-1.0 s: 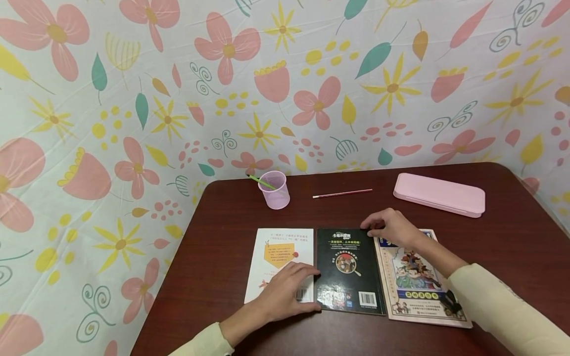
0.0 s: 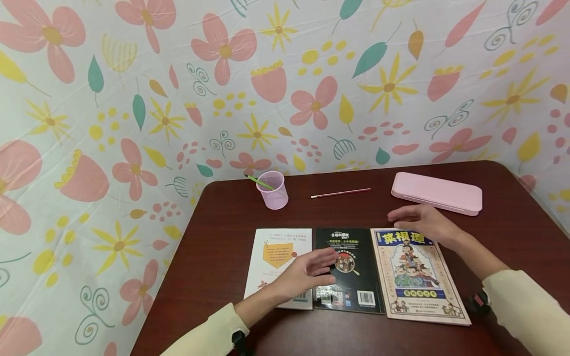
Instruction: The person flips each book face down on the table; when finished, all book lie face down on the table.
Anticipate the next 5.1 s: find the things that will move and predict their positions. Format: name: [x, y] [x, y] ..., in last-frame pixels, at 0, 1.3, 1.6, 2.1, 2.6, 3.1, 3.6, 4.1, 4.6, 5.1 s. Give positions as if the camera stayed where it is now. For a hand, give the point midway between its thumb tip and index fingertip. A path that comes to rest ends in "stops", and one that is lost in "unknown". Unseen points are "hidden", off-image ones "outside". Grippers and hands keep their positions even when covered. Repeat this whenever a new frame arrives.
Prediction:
peach illustrated book with blue title banner: [415, 273] [415, 272] [416, 272] [418, 271] [425, 276] [426, 276] [426, 276] [428, 275] [425, 272] [419, 269]
left hand: [344, 263] [399, 291] [399, 290] [402, 292] [395, 280] [404, 287] [411, 294] [417, 298] [411, 294] [404, 285]
right hand: [400, 221] [429, 230] [429, 230] [432, 230] [430, 230] [429, 231] [429, 231] [432, 230] stops

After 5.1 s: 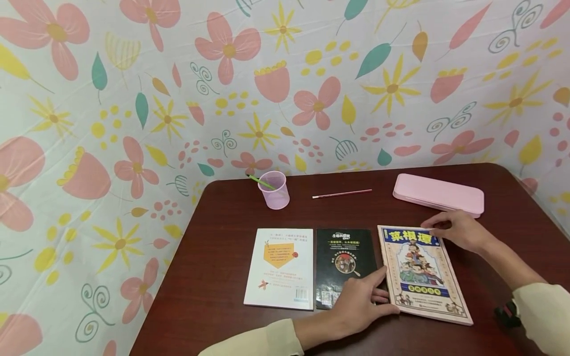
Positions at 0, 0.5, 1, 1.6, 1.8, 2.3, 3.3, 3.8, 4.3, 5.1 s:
peach illustrated book with blue title banner: [420, 271] [419, 270] [415, 268] [415, 263] [414, 261] [411, 255] [414, 220] [424, 225] [412, 234] [412, 243]
left hand: [406, 286] [400, 284] [396, 280] [395, 274] [393, 273] [391, 272] [382, 252] [378, 250] [377, 255] [376, 259]
right hand: [435, 229] [435, 229] [434, 230] [431, 228] [432, 226] [439, 219] [462, 191] [465, 192] [457, 202] [449, 211]

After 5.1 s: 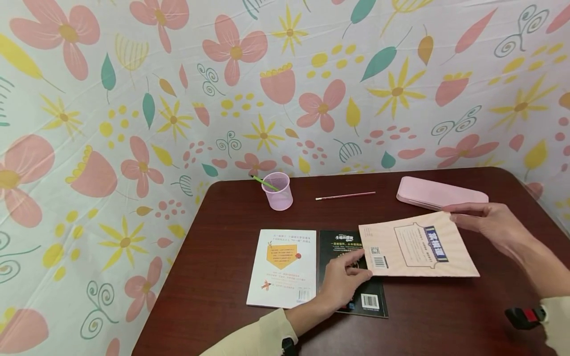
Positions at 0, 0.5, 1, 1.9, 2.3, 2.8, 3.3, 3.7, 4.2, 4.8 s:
peach illustrated book with blue title banner: [416, 245] [421, 256] [422, 263] [422, 269] stops
left hand: [379, 262] [387, 274] [391, 283] [398, 293] [394, 273] [392, 261] [392, 260] [392, 260] [393, 261] [396, 269]
right hand: [453, 214] [451, 218] [437, 216] [422, 219] [427, 223] [443, 234] [467, 245] [478, 253] [478, 255] [470, 248]

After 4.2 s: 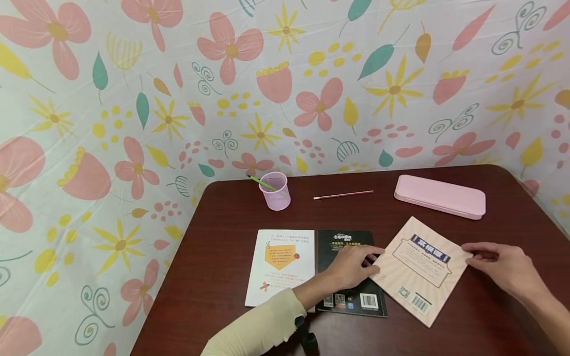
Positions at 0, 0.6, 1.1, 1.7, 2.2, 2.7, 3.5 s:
left hand: [392, 260] [394, 268] [400, 278] [402, 282] [404, 285] stops
right hand: [475, 253] [468, 246] [461, 241] [453, 236] [450, 234] [446, 233] [444, 233]

